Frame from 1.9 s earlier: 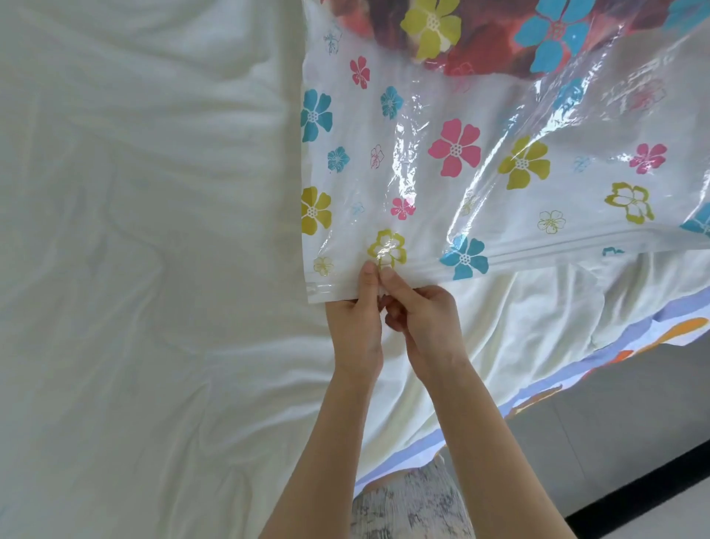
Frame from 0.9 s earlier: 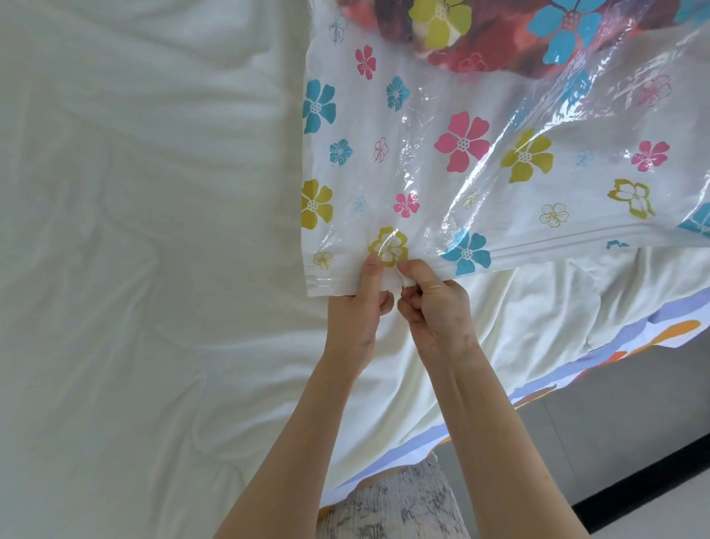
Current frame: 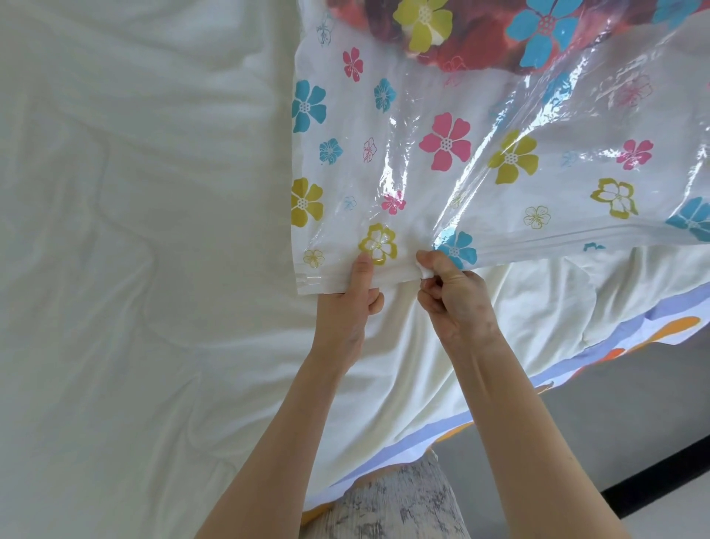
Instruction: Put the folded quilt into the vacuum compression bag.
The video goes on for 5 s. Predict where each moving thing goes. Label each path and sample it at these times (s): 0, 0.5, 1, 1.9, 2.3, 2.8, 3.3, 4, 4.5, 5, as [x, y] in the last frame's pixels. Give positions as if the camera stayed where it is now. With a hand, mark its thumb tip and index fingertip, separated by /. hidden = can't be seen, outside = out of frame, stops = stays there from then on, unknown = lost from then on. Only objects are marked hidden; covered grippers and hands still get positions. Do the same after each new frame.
clear flower-print vacuum bag: [499, 124] [530, 126] [524, 125] [530, 131] [545, 118] [593, 97] [584, 87] [557, 99] [555, 107] [551, 124]
small white sealing clip: [425, 266] [423, 264] [419, 266] [479, 253] [485, 258] [485, 258] [485, 258] [485, 258] [462, 267] [463, 263]
left hand: [364, 256]/[368, 256] [401, 242]/[395, 261] [401, 251]/[412, 248] [401, 249]/[398, 260] [442, 253]/[432, 243] [459, 242]/[469, 254] [448, 256]/[456, 261] [442, 260]/[454, 270] [440, 262]/[455, 292] [438, 255]/[459, 299]
right hand: [413, 260]/[433, 266] [478, 239]/[481, 255] [409, 255]/[421, 297] [466, 241]/[471, 264] [483, 242]/[482, 250] [521, 244]/[530, 251] [571, 218]/[568, 234] [500, 246]/[487, 265] [450, 261]/[441, 301] [460, 254]/[442, 293]

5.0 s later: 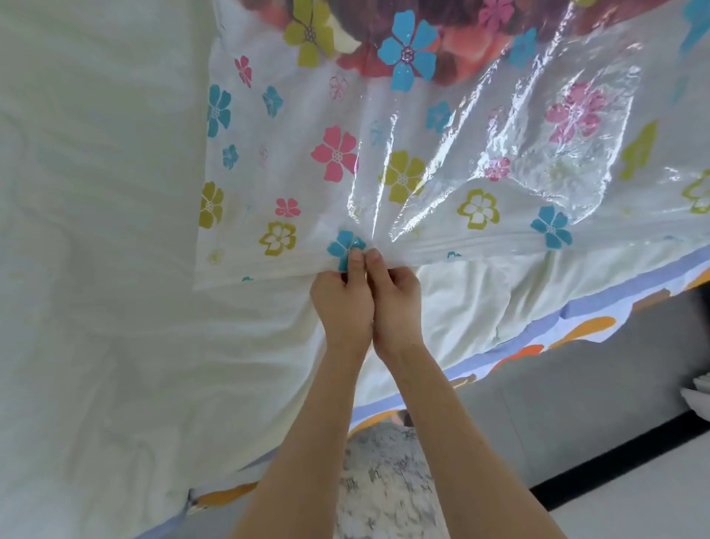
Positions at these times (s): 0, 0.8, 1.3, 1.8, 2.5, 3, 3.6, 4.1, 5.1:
clear flower-print vacuum bag: [449, 128] [461, 127] [472, 126] [471, 129] [470, 127] [485, 119] [504, 115] [489, 128] [487, 122]
small white sealing clip: [373, 259] [419, 252] [419, 252] [416, 254] [449, 247] [445, 249] [445, 249] [442, 250] [491, 244]
left hand: [352, 250]/[364, 293] [352, 253]/[361, 282] [408, 239]/[411, 233] [406, 242]/[411, 234] [406, 243]/[394, 235] [398, 244]/[391, 235] [438, 239]/[436, 237] [432, 242]/[450, 250] [432, 239]/[435, 234]
right hand: [369, 250]/[356, 287] [442, 234]/[445, 254] [432, 242]/[434, 267] [412, 247]/[421, 262] [441, 240]/[452, 256] [517, 227]/[518, 230] [515, 228]/[505, 234] [443, 244]/[459, 278] [481, 241]/[495, 259]

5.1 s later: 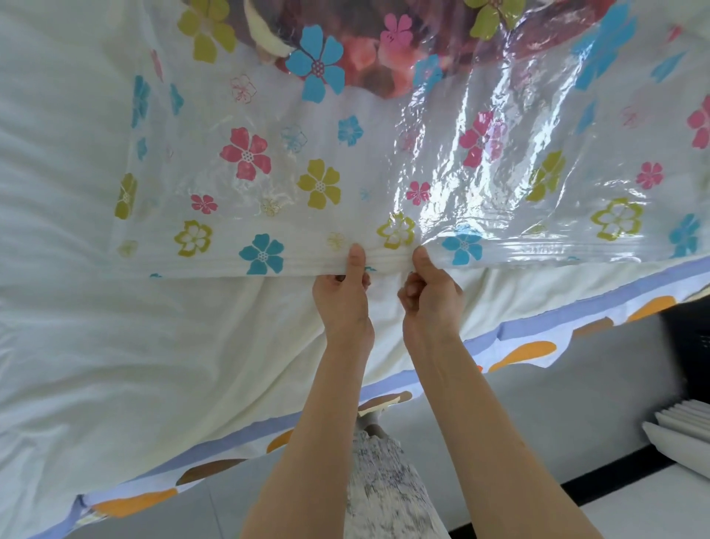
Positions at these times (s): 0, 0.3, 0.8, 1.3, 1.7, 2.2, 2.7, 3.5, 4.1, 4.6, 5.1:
clear flower-print vacuum bag: [413, 133] [418, 125] [435, 135] [441, 139] [443, 149] [440, 151] [439, 147] [443, 156] [440, 151] [442, 148] [455, 139]
small white sealing clip: [419, 258] [419, 258] [419, 258] [414, 250] [432, 260] [444, 255] [448, 253] [445, 253] [468, 249] [478, 250] [478, 250]
left hand: [358, 247]/[358, 242] [358, 247]/[355, 242] [397, 253]/[407, 265] [395, 236]/[412, 267] [397, 245]/[416, 283] [398, 245]/[421, 265] [395, 245]/[407, 256] [441, 246]/[467, 258] [438, 247]/[452, 268] [438, 246]/[456, 262] [476, 243]/[492, 246]
right hand: [410, 253]/[419, 273] [472, 241]/[464, 241] [465, 246]/[449, 254] [408, 242]/[408, 266] [424, 253]/[435, 287] [436, 249]/[446, 273] [486, 235]/[476, 247] [450, 246]/[452, 255] [471, 242]/[482, 253] [494, 241]/[501, 255] [513, 240]/[509, 248]

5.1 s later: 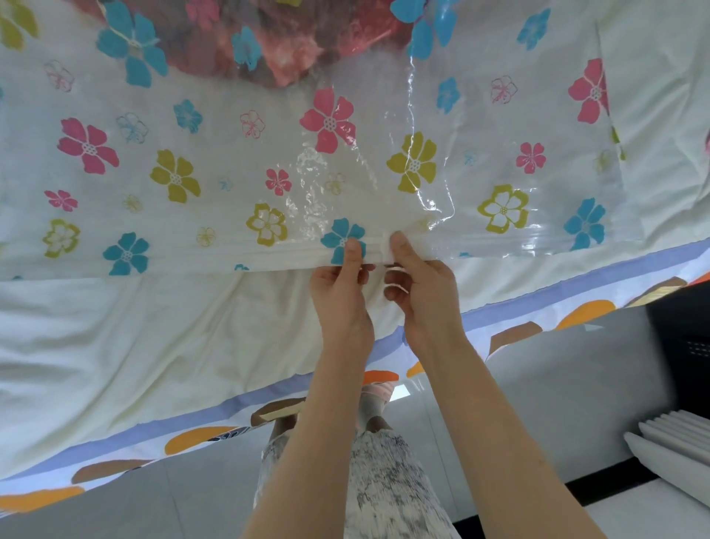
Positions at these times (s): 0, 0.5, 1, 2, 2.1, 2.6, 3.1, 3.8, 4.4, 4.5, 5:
clear flower-print vacuum bag: [311, 131] [314, 126] [318, 125] [333, 111] [333, 109] [335, 109] [353, 110] [348, 96] [324, 100] [319, 99] [304, 100]
small white sealing clip: [387, 249] [400, 251] [434, 249] [446, 252] [457, 251] [493, 251] stops
left hand: [354, 242]/[365, 245] [361, 241]/[370, 249] [357, 243]/[363, 253] [416, 233]/[416, 226] [418, 233]/[412, 223] [414, 233]/[405, 221] [454, 237]/[456, 231] [441, 240]/[446, 239] [411, 239]/[415, 239] [412, 239]/[417, 240] [379, 237]/[383, 230]
right hand: [388, 240]/[384, 248] [396, 244]/[414, 268] [432, 241]/[437, 253] [448, 242]/[462, 261] [459, 240]/[477, 261] [489, 241]/[504, 254] [530, 235]/[525, 248] [508, 243]/[498, 251] [453, 240]/[459, 264] [444, 240]/[455, 265] [422, 240]/[421, 253]

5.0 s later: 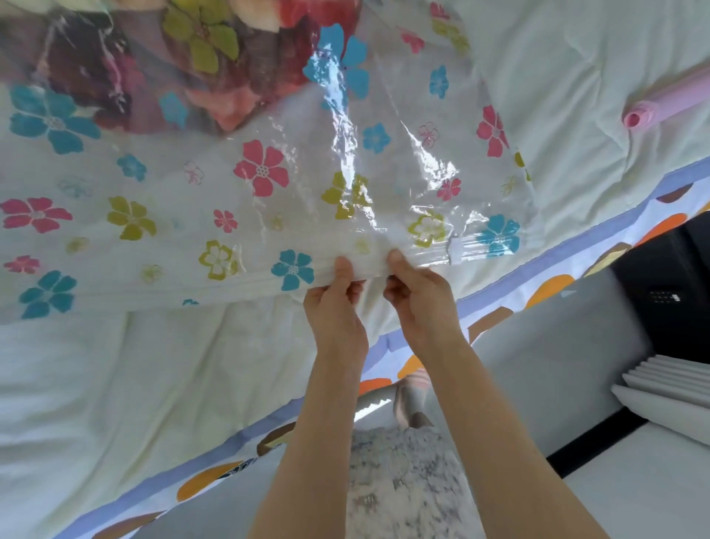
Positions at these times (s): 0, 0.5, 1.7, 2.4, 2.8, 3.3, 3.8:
clear flower-print vacuum bag: [253, 147] [261, 146] [325, 137] [330, 136] [303, 148] [289, 157] [269, 155]
small white sealing clip: [455, 251] [455, 251] [463, 240] [462, 243] [461, 242] [493, 240] [489, 243]
left hand: [347, 258]/[348, 252] [309, 269]/[313, 272] [420, 235]/[421, 236] [417, 241]/[429, 237] [469, 241]/[470, 247] [436, 244]/[441, 267] [360, 258]/[362, 279]
right hand: [387, 255]/[388, 266] [398, 249]/[397, 252] [460, 236]/[466, 232] [460, 236]/[460, 237] [481, 234]/[477, 241] [486, 232]/[496, 247] [483, 233]/[489, 246]

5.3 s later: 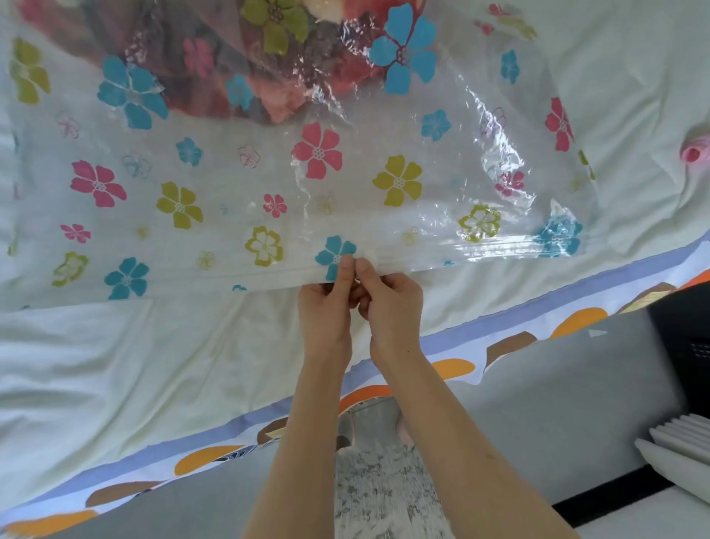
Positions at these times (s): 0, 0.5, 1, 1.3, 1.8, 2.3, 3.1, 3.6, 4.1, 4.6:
clear flower-print vacuum bag: [288, 142] [287, 150] [296, 148] [297, 157] [304, 160] [302, 160] [306, 162] [311, 161] [311, 159] [332, 159]
small white sealing clip: [368, 262] [387, 266] [393, 269] [393, 269] [403, 260] [402, 260] [435, 262] [440, 263] [443, 263] [451, 253]
left hand: [347, 256]/[362, 275] [338, 263]/[343, 275] [372, 261]/[376, 261] [374, 263]/[378, 263] [387, 243]/[415, 267] [385, 258]/[406, 271] [376, 257]/[389, 260] [400, 254]/[398, 248] [414, 258]/[420, 253] [433, 240]/[450, 262]
right hand: [357, 260]/[359, 293] [380, 259]/[401, 280] [415, 260]/[413, 269] [400, 262]/[394, 269] [404, 249]/[402, 292] [403, 256]/[401, 295] [445, 246]/[435, 255] [434, 255]/[424, 268] [421, 258]/[415, 276] [442, 254]/[443, 287]

